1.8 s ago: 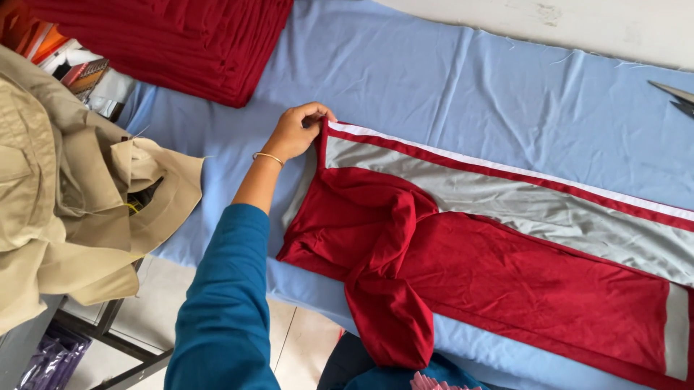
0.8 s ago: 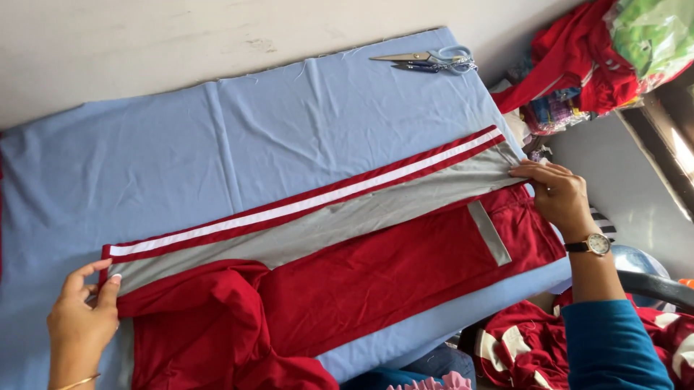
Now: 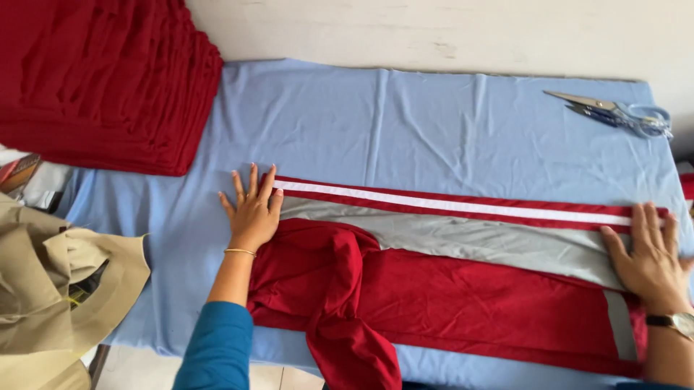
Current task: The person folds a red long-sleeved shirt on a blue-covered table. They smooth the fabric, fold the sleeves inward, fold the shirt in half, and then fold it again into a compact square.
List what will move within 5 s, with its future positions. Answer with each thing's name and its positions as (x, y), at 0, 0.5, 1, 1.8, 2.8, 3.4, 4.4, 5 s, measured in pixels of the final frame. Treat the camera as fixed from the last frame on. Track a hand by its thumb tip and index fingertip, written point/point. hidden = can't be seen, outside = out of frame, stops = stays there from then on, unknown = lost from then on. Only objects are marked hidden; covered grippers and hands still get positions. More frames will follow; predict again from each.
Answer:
red long-sleeved shirt with grey trim: (450, 271) (460, 264) (460, 275) (463, 264) (434, 264) (440, 254) (443, 254) (452, 252)
left hand: (279, 189)/(273, 166) (270, 180)/(277, 167) (274, 175)/(267, 180) (284, 192)/(292, 172) (268, 186)/(278, 168) (276, 179)/(282, 164) (278, 183)/(284, 164) (273, 187)/(282, 165)

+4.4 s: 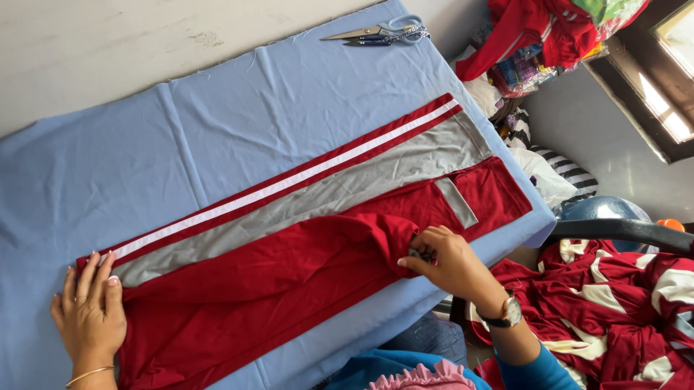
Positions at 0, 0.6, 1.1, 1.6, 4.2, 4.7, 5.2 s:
red long-sleeved shirt with grey trim: (314, 249) (315, 246) (313, 250) (304, 256) (322, 216) (318, 211) (324, 215)
left hand: (111, 281)/(111, 255) (108, 288)/(109, 258) (112, 292)/(109, 263) (111, 285)/(113, 258) (124, 247)/(126, 224) (116, 244)/(124, 221) (88, 247)/(118, 224)
right hand: (401, 264)/(413, 255) (490, 249)/(493, 253) (437, 268)/(436, 274) (549, 264)/(532, 242) unknown

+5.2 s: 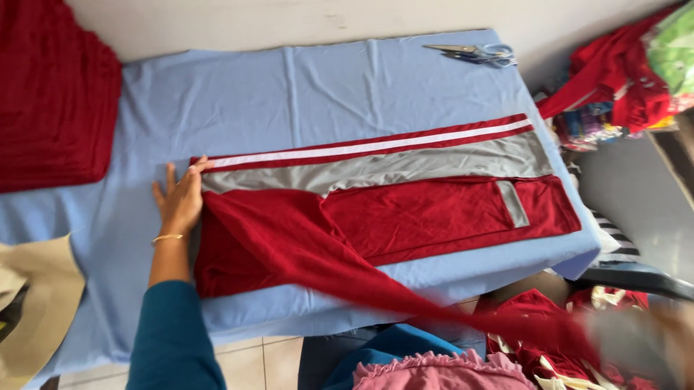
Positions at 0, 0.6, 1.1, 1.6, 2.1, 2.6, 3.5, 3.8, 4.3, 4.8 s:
red long-sleeved shirt with grey trim: (385, 206) (373, 213) (380, 212) (386, 209) (375, 220) (381, 218) (384, 214) (398, 209) (369, 214) (352, 227)
left hand: (191, 171)/(214, 162) (208, 173)/(210, 202) (219, 189)/(209, 178) (336, 222)/(306, 185) (325, 247)/(355, 208) (313, 251)/(346, 218) (398, 251)/(396, 203) (437, 223)/(431, 186) (491, 187)/(475, 156) (477, 191)/(458, 168)

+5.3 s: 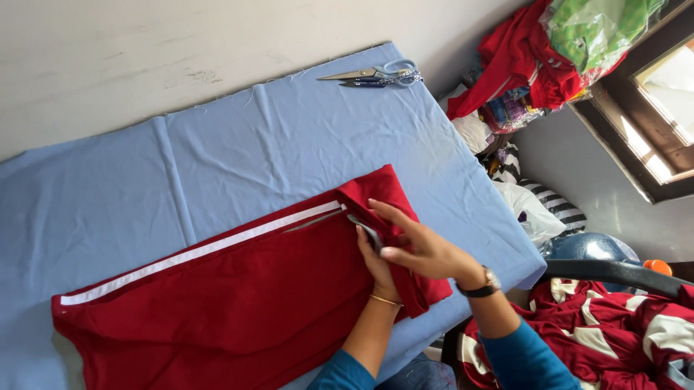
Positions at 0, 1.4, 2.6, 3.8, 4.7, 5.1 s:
red long-sleeved shirt with grey trim: (271, 298) (271, 280) (211, 322) (214, 271) (271, 300) (276, 298)
left hand: (360, 221)/(382, 204) (373, 258)/(350, 249) (135, 344)/(151, 321) (40, 290)/(46, 273) (242, 367)/(250, 378) (303, 379)/(295, 386)
right hand: (386, 247)/(374, 199) (391, 258)/(395, 214) (355, 317)/(340, 314) (310, 234)/(326, 227) (341, 243)/(350, 237) (358, 231)/(363, 240)

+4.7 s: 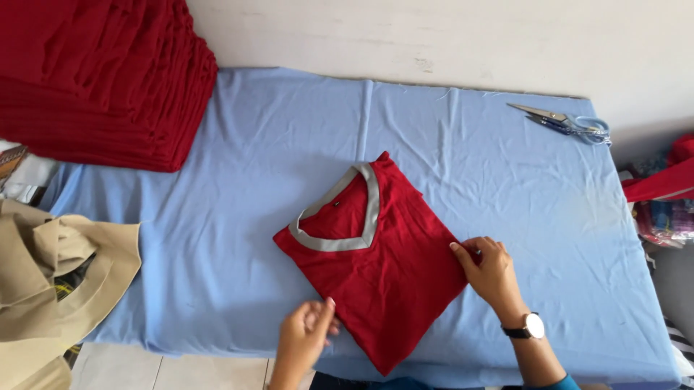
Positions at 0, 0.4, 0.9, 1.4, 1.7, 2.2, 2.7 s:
red long-sleeved shirt with grey trim: (374, 260) (373, 262) (373, 256) (371, 258) (369, 265) (362, 266) (363, 271)
left hand: (331, 298)/(329, 311) (369, 339)/(357, 342) (335, 317)/(333, 315) (277, 230)/(279, 234) (272, 230)/(267, 232) (286, 267)/(285, 266) (295, 272)/(269, 254)
right hand: (455, 247)/(463, 247) (471, 245)/(469, 257) (455, 228)/(465, 234) (391, 157)/(386, 165) (387, 164)/(396, 168) (357, 316)/(361, 258) (375, 372)/(357, 324)

